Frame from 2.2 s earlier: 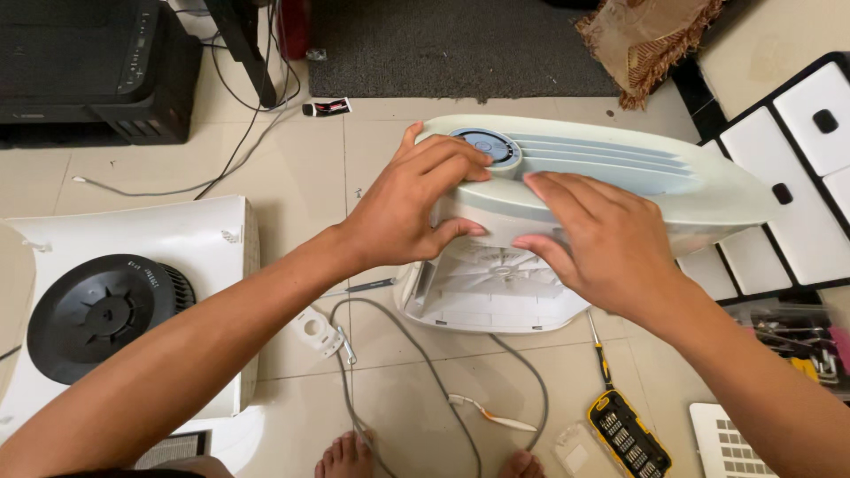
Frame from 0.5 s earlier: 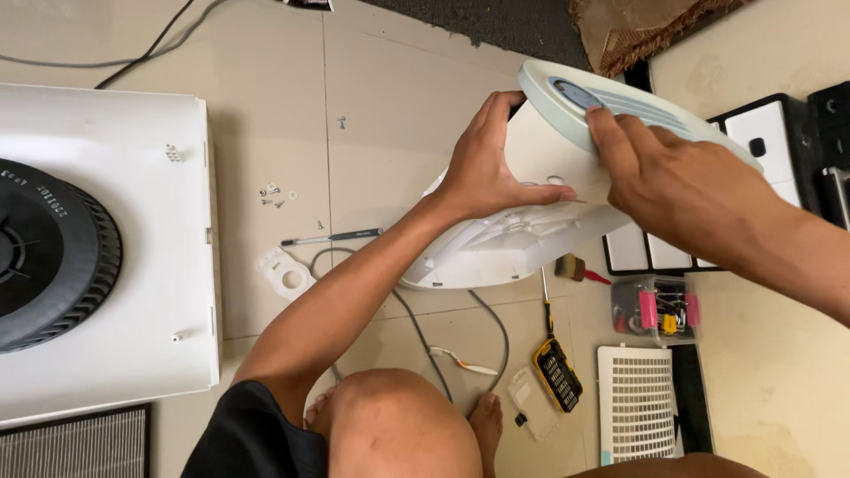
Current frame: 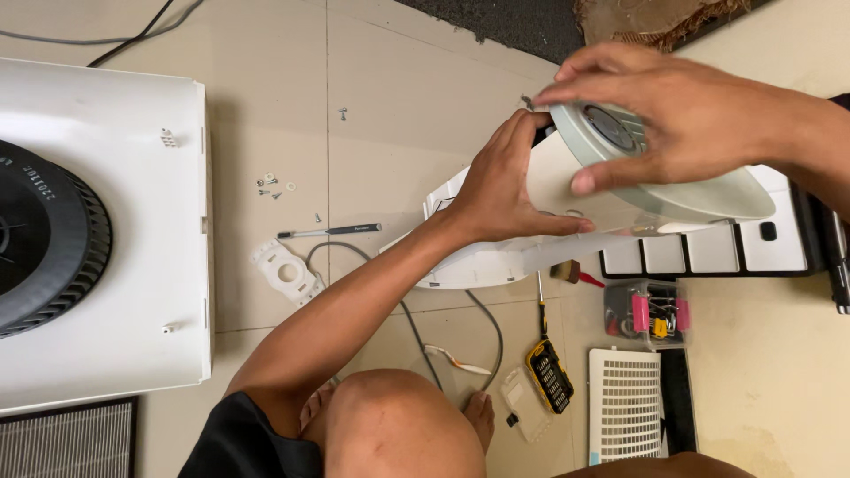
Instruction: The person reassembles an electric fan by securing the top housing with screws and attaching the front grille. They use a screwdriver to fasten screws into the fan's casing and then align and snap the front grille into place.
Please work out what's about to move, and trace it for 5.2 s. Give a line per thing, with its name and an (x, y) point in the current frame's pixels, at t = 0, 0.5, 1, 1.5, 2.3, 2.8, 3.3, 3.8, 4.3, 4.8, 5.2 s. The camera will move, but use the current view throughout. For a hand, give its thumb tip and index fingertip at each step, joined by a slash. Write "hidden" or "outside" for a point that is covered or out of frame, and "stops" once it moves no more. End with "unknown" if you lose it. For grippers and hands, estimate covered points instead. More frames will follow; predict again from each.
white fan housing with pale blue control top: (578, 186) (574, 187) (564, 197) (583, 231) (626, 236) (661, 248) (699, 254) (678, 233) (668, 211) (659, 195) (649, 191)
left hand: (588, 229)/(554, 121) (589, 237)/(554, 136) (592, 249)/(564, 131) (567, 292)/(563, 194) (608, 300)/(601, 218) (692, 272)/(672, 182) (806, 185)/(838, 141) (796, 160)/(812, 120) unknown
right hand: (585, 187)/(547, 91) (597, 208)/(545, 111) (627, 229)/(578, 127) (685, 301)/(641, 197) (613, 269)/(820, 313) (694, 238)/outside (755, 239)/outside (742, 259)/(824, 219) (800, 229)/(782, 168) (782, 224)/(753, 162) (766, 248)/(735, 191)

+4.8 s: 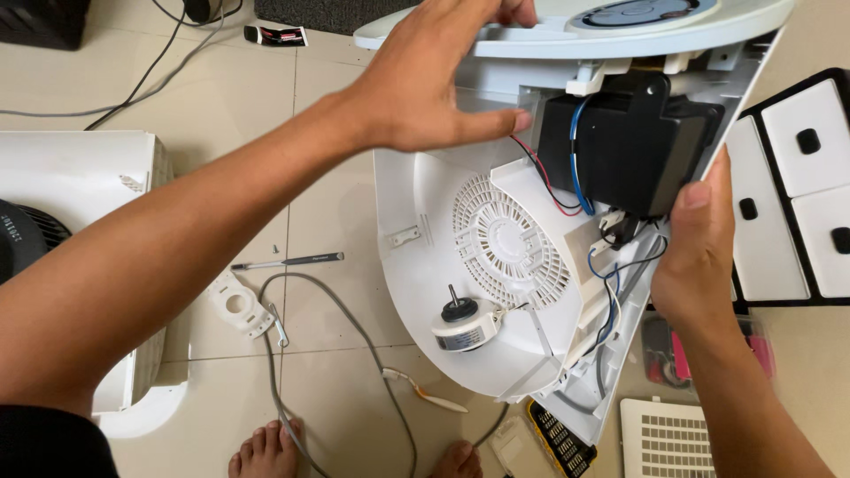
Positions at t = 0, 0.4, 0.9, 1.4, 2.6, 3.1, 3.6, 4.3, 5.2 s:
white fan housing with pale blue control top: (564, 193) (557, 190) (544, 188) (529, 190) (529, 168) (522, 165) (522, 181) (500, 176) (524, 180)
left hand: (510, 116)/(510, 25) (505, 105)/(495, 59) (495, 101)/(482, 56) (483, 110)/(473, 64) (458, 113)/(436, 57) (452, 132)/(448, 67) (454, 130)/(442, 70) (442, 127)/(423, 71) (450, 132)/(439, 76)
right hand: (702, 191)/(679, 126) (701, 223)/(676, 164) (683, 223)/(653, 174) (611, 259)/(667, 199) (561, 188)/(522, 135) (538, 186)/(507, 143) (444, 238)/(455, 164) (390, 189)/(393, 158) (507, 212)/(483, 156)

